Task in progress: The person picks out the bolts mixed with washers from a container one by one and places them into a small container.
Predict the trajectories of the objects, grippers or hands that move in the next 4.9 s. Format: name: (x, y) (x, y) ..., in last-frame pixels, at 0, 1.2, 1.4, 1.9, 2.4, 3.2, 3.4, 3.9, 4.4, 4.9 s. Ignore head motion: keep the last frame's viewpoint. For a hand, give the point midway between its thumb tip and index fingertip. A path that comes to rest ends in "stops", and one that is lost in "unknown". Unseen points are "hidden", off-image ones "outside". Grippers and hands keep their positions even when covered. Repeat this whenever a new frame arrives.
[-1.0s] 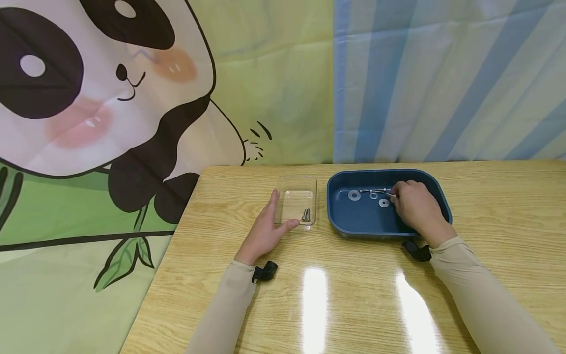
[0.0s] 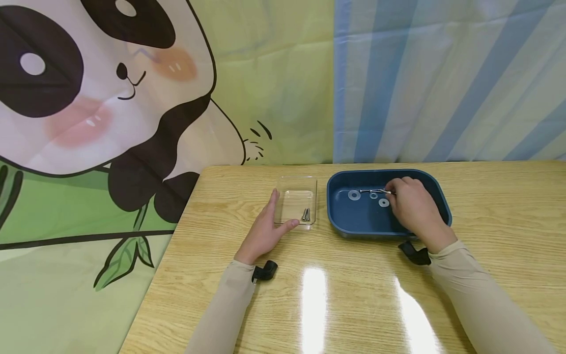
short silver bolt: (386, 192) (369, 191) (365, 192) (354, 196) (342, 196) (325, 200) (323, 200) (317, 202) (311, 205) (310, 206)
right hand: (387, 194) (369, 194) (364, 195) (353, 198) (341, 198) (323, 203) (320, 202) (313, 206) (309, 208) (307, 210)

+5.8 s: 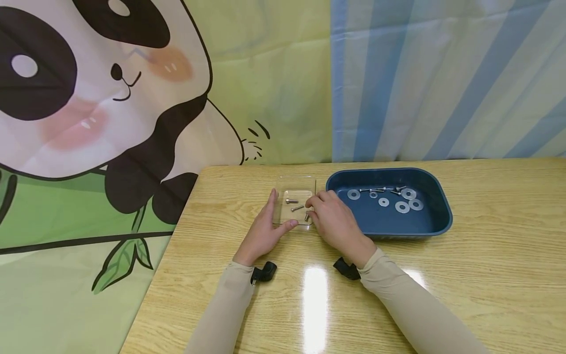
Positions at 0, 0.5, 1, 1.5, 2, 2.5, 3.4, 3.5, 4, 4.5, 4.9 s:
right hand: (306, 212) (314, 209) (324, 206) (336, 203) (347, 200) (360, 199) (382, 197) (384, 197) (391, 194) stops

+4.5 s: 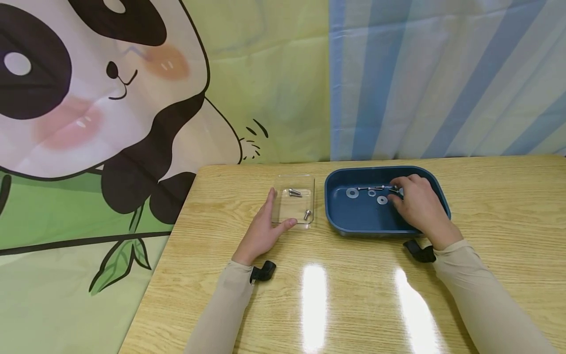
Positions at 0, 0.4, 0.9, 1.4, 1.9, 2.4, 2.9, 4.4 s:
thin silver bolt: hidden hidden hidden hidden hidden (396, 195) (392, 196) (386, 188)

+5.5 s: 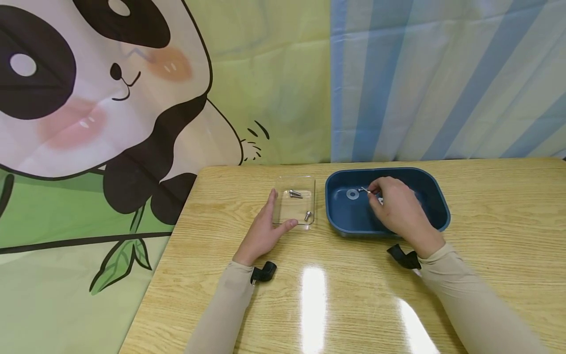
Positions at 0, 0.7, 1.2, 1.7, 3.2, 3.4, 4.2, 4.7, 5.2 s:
thin silver bolt: (367, 191) (351, 194) (337, 198) (327, 202) (308, 208) (306, 207) (304, 216) stops
right hand: (368, 194) (352, 198) (338, 202) (327, 206) (308, 211) (307, 212) (306, 214) (314, 207) (326, 198)

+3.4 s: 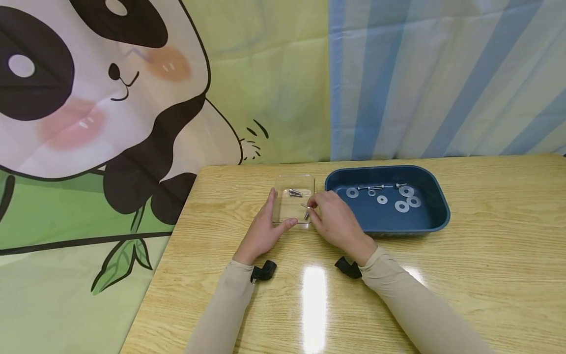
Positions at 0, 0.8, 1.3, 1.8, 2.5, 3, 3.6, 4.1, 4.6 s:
right hand: (307, 211) (305, 212) (313, 205) (325, 197) (341, 192) (350, 190) (360, 191) (364, 190) (371, 190)

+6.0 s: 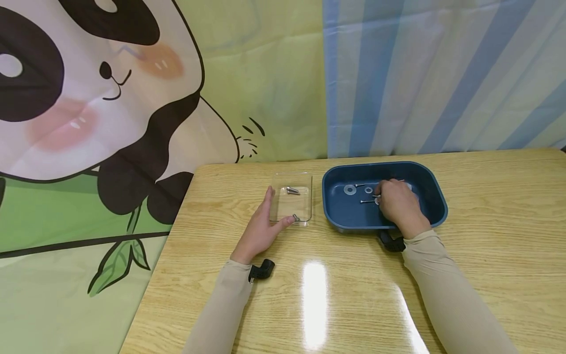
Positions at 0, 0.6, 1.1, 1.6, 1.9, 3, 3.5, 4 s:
short silver bolt: (377, 196) (375, 194) (372, 190) (366, 187) (363, 187) (340, 191) (325, 195) (316, 199)
right hand: (377, 196) (375, 194) (373, 191) (368, 187) (364, 187) (337, 192) (321, 197) (311, 201)

